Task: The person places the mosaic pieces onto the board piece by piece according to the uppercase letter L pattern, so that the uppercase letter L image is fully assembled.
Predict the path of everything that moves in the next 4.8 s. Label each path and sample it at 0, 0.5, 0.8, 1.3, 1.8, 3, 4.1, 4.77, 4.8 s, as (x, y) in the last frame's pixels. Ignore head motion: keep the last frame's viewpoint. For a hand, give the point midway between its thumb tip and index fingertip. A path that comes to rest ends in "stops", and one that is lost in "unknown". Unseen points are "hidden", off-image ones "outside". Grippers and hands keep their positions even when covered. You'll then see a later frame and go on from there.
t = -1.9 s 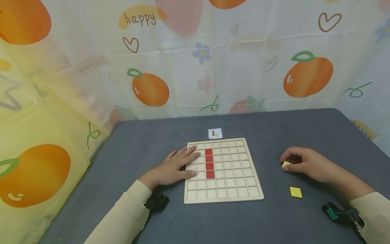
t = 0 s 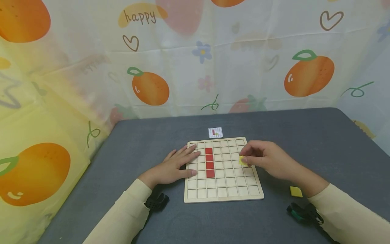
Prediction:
yellow square tile: (243, 161) (227, 158) (222, 164) (220, 173) stops
right hand: (237, 160) (223, 156) (219, 162) (217, 170) (216, 171) (235, 144) (278, 166) (283, 184) (284, 185)

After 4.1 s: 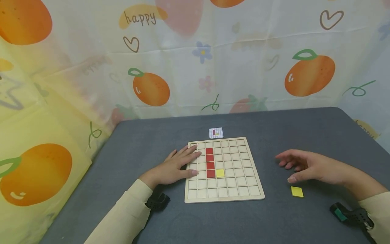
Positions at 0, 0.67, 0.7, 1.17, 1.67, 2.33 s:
yellow square tile: (297, 192) (295, 192) (295, 192) (292, 185) (282, 173) (257, 169)
right hand: (279, 166) (283, 184) (284, 185) (284, 183) (274, 171) (251, 167)

